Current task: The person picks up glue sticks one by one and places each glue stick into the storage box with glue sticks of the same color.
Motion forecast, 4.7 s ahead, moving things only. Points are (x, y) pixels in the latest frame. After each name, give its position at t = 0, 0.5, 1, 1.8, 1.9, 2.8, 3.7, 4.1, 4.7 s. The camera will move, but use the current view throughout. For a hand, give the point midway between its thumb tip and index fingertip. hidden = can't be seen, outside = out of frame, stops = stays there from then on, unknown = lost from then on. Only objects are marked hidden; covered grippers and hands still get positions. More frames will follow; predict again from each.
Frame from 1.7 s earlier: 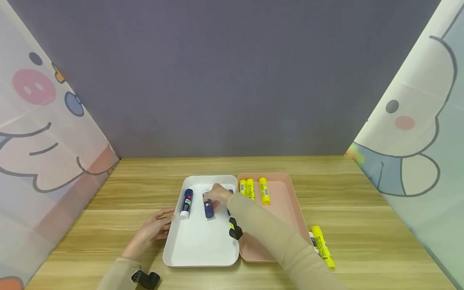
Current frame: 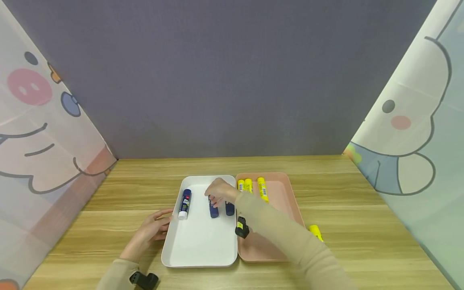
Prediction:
right hand: (203, 198) (210, 198) (225, 196) (258, 194) (262, 194) (292, 202) (319, 221) (323, 231) (324, 240)

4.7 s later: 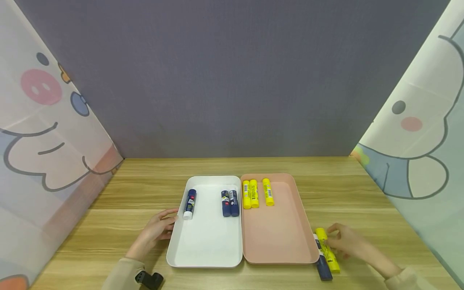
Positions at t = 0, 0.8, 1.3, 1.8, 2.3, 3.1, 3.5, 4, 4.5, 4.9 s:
yellow glue stick: (328, 250) (328, 250) (329, 248) (332, 233) (327, 219) (306, 200) (298, 195) (289, 190) (282, 189) (280, 190)
right hand: (331, 243) (329, 246) (330, 244) (334, 228) (331, 213) (310, 195) (299, 191) (290, 187) (282, 187) (281, 186)

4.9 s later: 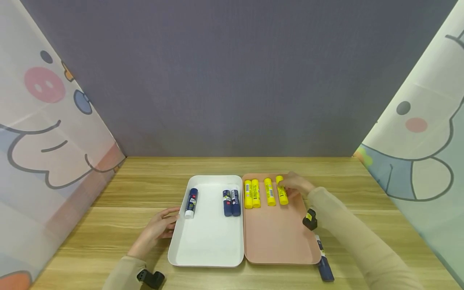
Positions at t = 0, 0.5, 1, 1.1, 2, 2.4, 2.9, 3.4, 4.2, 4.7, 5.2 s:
right hand: (282, 186) (279, 184) (279, 185) (279, 186) (282, 188) (288, 191) (304, 200) (317, 212) (329, 240) (325, 249) (323, 251)

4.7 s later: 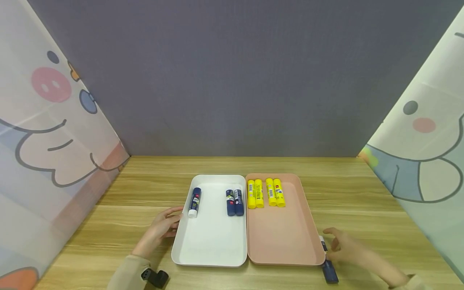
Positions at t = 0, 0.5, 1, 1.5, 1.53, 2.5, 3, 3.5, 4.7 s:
large dark blue glue stick with white end: (328, 260) (329, 260) (332, 260) (332, 260) (332, 260) (333, 251) (333, 239) (326, 226) (286, 207)
right hand: (329, 250) (327, 252) (327, 251) (327, 251) (328, 251) (332, 243) (332, 230) (325, 217) (283, 200)

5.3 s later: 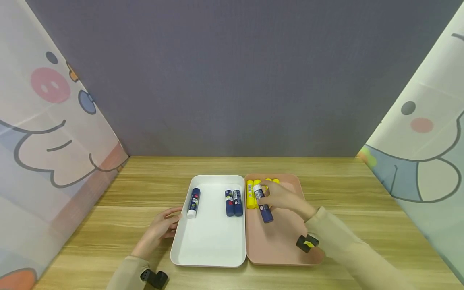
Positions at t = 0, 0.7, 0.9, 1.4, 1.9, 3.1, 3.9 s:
large dark blue glue stick with white end: (263, 204) (239, 208) (233, 208) (224, 208) (217, 210) (214, 211) (205, 211)
right hand: (259, 196) (233, 201) (226, 201) (218, 202) (212, 204) (209, 206) (208, 202)

